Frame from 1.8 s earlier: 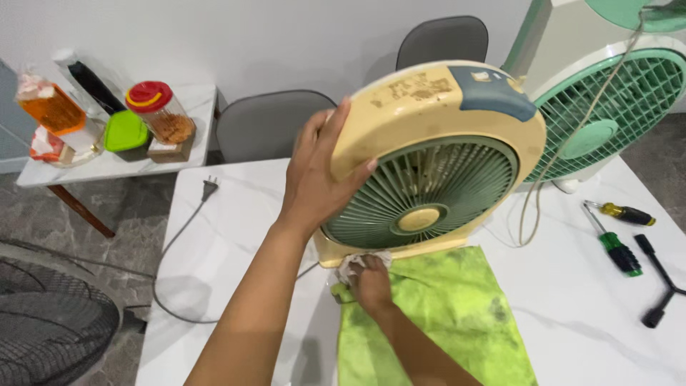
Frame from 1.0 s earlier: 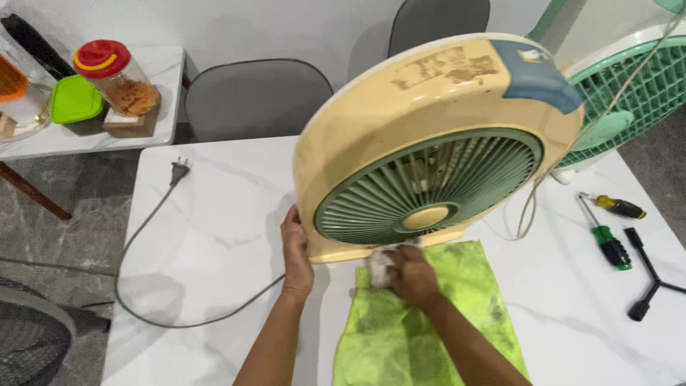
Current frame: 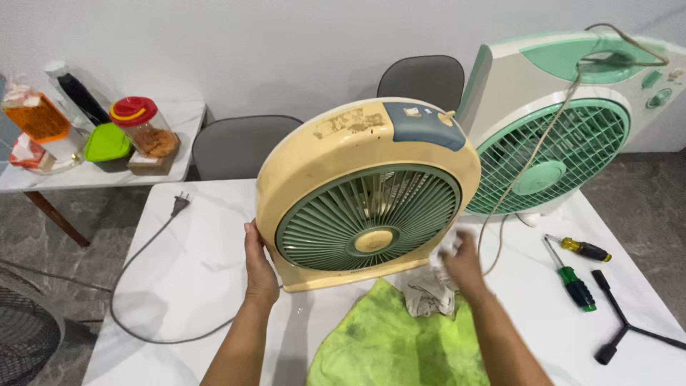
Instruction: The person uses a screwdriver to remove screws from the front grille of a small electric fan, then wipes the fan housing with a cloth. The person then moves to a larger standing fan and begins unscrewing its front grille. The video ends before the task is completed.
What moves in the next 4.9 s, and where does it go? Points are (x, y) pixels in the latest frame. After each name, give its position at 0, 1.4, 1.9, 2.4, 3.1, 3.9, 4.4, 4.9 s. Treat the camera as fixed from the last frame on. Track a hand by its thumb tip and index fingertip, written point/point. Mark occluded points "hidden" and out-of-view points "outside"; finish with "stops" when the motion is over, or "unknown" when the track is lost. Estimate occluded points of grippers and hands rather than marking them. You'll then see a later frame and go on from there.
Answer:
yellow box fan: (370, 204) (341, 157) (337, 184) stops
crumpled white rag: (428, 294) (428, 294) (425, 288) (293, 336) (153, 374) hidden hidden hidden
green and black screwdriver: (572, 280) (572, 280) (572, 280) (572, 280) (572, 280) (572, 280) (550, 276) (557, 269)
left hand: (248, 226)/(274, 216) (229, 170)/(253, 166) (294, 238)/(289, 235) (255, 344)/(255, 330) (140, 379)/(150, 363) (457, 315)/(463, 303) (523, 306)/(524, 299) (539, 276)/(534, 280)
right hand: (438, 252)/(452, 228) (421, 177)/(425, 156) (416, 291)/(430, 270) (308, 337)/(299, 308) (191, 350)/(180, 325) (486, 298)/(481, 291) (537, 292)/(548, 273) (537, 290)/(537, 275)

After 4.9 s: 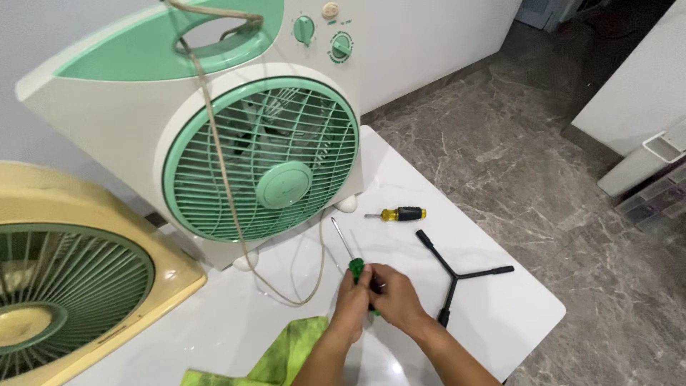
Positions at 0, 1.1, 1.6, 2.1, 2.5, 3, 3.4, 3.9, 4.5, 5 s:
green and black screwdriver: (358, 269) outside hidden hidden hidden hidden hidden hidden hidden hidden
left hand: (367, 268)/(371, 269) outside unknown
right hand: (366, 287)/(367, 267) outside unknown

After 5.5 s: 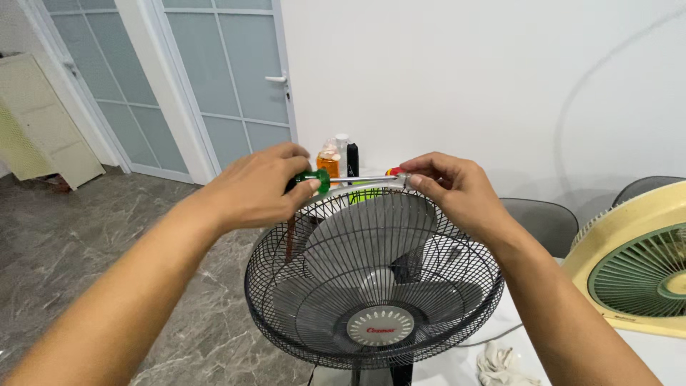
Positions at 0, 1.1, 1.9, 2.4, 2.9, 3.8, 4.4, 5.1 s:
green and black screwdriver: (317, 181) (318, 176) (315, 182) (318, 182) (320, 181) (316, 180) (314, 170) (320, 163)
left hand: (322, 181)/(313, 169) (312, 193)/(307, 165) (319, 203)/(300, 166) (323, 186)/(300, 175) (322, 185)/(311, 180) (315, 190)/(297, 181) (309, 152)/(291, 168) (268, 133)/(261, 129)
right hand: (411, 179)/(402, 171) (412, 180)/(406, 180) (413, 180)/(413, 180) (415, 179)/(411, 180) (415, 182)/(411, 182) (412, 179)/(409, 182) (413, 179)/(409, 181) (421, 174)/(418, 176)

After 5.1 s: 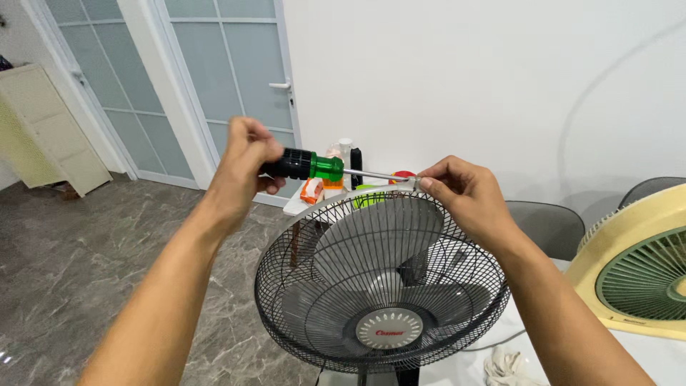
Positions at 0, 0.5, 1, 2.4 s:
left hand: (275, 139)/(267, 136) (280, 153)/(274, 147) (275, 165)/(267, 145) (272, 173)/(255, 149)

